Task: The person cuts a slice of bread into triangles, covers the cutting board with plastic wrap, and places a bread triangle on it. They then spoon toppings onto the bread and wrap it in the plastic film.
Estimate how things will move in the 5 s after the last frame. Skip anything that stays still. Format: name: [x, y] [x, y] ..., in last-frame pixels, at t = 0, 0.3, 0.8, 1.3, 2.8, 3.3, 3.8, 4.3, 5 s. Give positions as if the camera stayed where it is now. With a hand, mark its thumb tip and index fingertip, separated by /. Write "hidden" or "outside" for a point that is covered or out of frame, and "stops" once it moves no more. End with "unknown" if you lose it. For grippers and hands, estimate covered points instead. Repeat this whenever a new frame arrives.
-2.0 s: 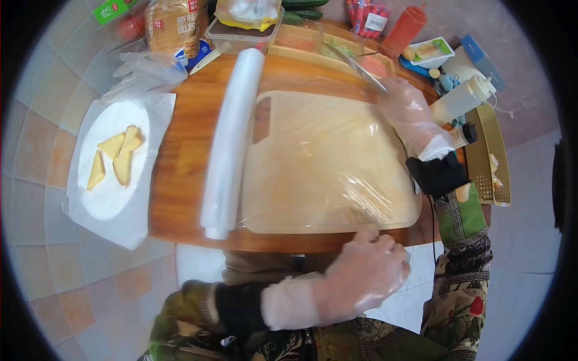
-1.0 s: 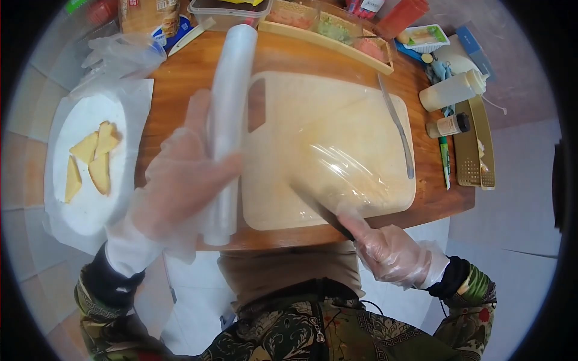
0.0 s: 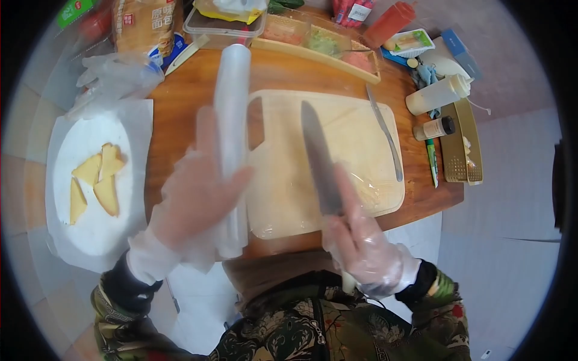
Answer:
kitchen knife with white handle: [329, 197] [298, 189] [290, 188] [290, 187] [284, 199] [282, 187] [281, 171] [282, 163] [286, 167]
left hand: [241, 174]/[201, 112] [243, 176]/[207, 110] [242, 180]/[208, 117] [243, 179]/[209, 119] [243, 177]/[209, 119] [243, 177]/[210, 117] [242, 177]/[210, 116] [238, 178]/[213, 112] [264, 235]/[268, 211]
right hand: [328, 230]/[333, 174] [298, 213]/[304, 166] [286, 216]/[281, 174] [285, 213]/[289, 168] [286, 232]/[304, 173] [285, 222]/[303, 159] [285, 202]/[302, 141] [283, 190]/[302, 128] [293, 200]/[300, 133]

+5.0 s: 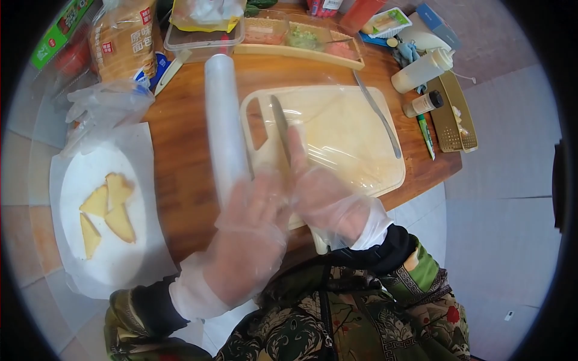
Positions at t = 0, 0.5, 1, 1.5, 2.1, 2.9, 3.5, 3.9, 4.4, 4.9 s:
kitchen knife with white handle: [290, 165] [290, 164] [287, 149] [288, 128] [405, 165] [365, 214] [316, 221] [299, 244] [391, 174] [374, 191]
left hand: [282, 233]/[281, 210] [283, 233]/[282, 211] [281, 235]/[286, 212] [283, 240]/[286, 211] [256, 205]/[228, 151] [254, 194]/[213, 147] [254, 196]/[213, 149] [250, 196]/[209, 150] [249, 196]/[208, 148] [243, 200]/[209, 149]
right hand: [302, 195]/[298, 131] [295, 195]/[301, 130] [284, 175]/[298, 113] [285, 146]/[287, 95] [396, 179]/[395, 153] [369, 208]/[357, 191] [341, 214]/[309, 197] [321, 234]/[292, 219] [377, 194]/[378, 171] [380, 195]/[375, 184]

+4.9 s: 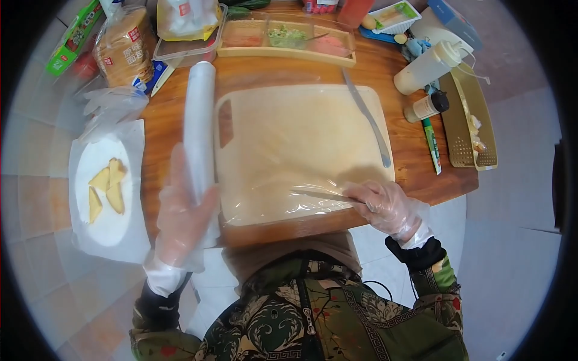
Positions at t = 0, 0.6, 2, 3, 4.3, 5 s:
kitchen knife with white handle: [348, 199] [351, 202] [348, 228] [350, 237] [314, 71] [315, 68]
left hand: [205, 191]/[177, 146] [231, 222]/[222, 186] [244, 235]/[250, 230] [248, 247]/[252, 245] [224, 175]/[216, 138] [202, 167]/[176, 126]
right hand: [356, 204]/[349, 192] [360, 207]/[348, 193] [360, 220]/[350, 214] [364, 224]/[346, 220] [308, 76]/[307, 72] [309, 75]/[307, 75]

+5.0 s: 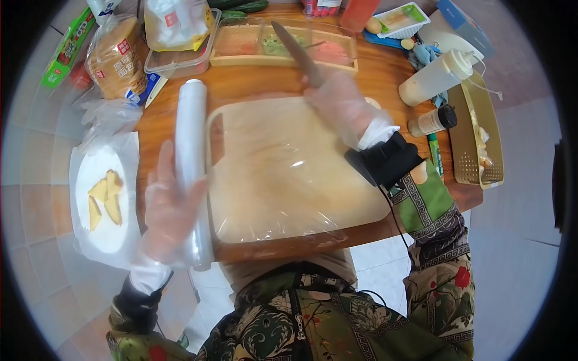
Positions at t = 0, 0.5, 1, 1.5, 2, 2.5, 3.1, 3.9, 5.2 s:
kitchen knife with white handle: [314, 77] [316, 80] [312, 76] [315, 78] [313, 81] [314, 78] [317, 70] [343, 91] [368, 203]
clear sheet of plastic film: [282, 171] [285, 170] [279, 165] [275, 164] [278, 166] [280, 165] [280, 160] [280, 170] [284, 167]
left hand: [194, 185]/[167, 142] [264, 204]/[271, 185] [344, 210]/[347, 180] [353, 192]/[344, 158] [349, 216]/[350, 191] [351, 214]/[352, 192] [354, 218]/[352, 203] [250, 217]/[260, 201] [275, 261]/[282, 234]
right hand: [307, 85]/[306, 85] [309, 87]/[311, 82] [305, 85]/[304, 80] [305, 87]/[304, 81] [306, 89]/[303, 83] [308, 89]/[307, 83] [310, 80]/[309, 75] [335, 97]/[337, 89] [359, 222]/[362, 196]

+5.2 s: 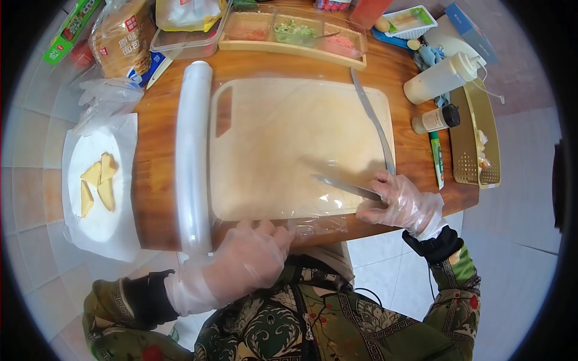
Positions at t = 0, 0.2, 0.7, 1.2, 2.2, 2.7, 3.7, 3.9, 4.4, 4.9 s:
roll of plastic wrap: [191, 155] [191, 155] [191, 155] [191, 155] [198, 159] [196, 162] [196, 162] [196, 162] [196, 162] [203, 163]
kitchen knife with white handle: [372, 195] [372, 191] [376, 188] [386, 159] [372, 152] [344, 81] [319, 68] [333, 69] [336, 138] [279, 163]
beige cutting board: [301, 146] [302, 136] [303, 133] stops
left hand: [277, 252]/[285, 225] [276, 253]/[283, 224] [272, 258]/[288, 227] [259, 259]/[280, 237] [206, 169]/[176, 113] [317, 246]/[325, 231] [336, 248]/[339, 246] [336, 262]/[339, 257] [218, 181]/[220, 146] [206, 160]/[184, 108]
right hand: [363, 214]/[367, 188] [360, 210]/[366, 183] [362, 206]/[371, 180] [364, 172]/[367, 159] [363, 161]/[360, 137] [331, 83]/[327, 62] [322, 72]/[317, 65] [332, 73]/[329, 65] [328, 120]/[326, 118] [274, 186]/[291, 133]

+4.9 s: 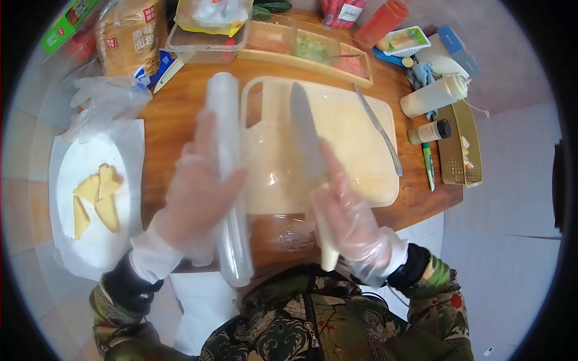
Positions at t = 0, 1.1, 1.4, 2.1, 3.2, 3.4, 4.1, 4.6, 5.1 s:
roll of plastic wrap: [228, 177] [227, 177] [227, 177] [226, 179] [224, 180] [224, 179] [217, 181] [218, 176] [237, 165]
kitchen knife with white handle: [315, 176] [277, 185] [272, 185] [269, 178] [280, 125] [279, 128] [369, 136] [416, 147] [418, 144]
left hand: [233, 173]/[208, 116] [234, 175]/[221, 119] [235, 175]/[221, 118] [238, 177]/[220, 118] [240, 176]/[218, 118] [240, 176]/[218, 118] [225, 177]/[206, 120] [226, 177]/[209, 119] [302, 208]/[313, 173]
right hand: [316, 198]/[321, 147] [272, 217]/[296, 159] [278, 214]/[282, 164] [263, 209]/[287, 153] [271, 144]/[288, 99] [286, 156]/[298, 109] [368, 161]/[369, 122] [413, 159]/[415, 138] [421, 151]/[420, 136]

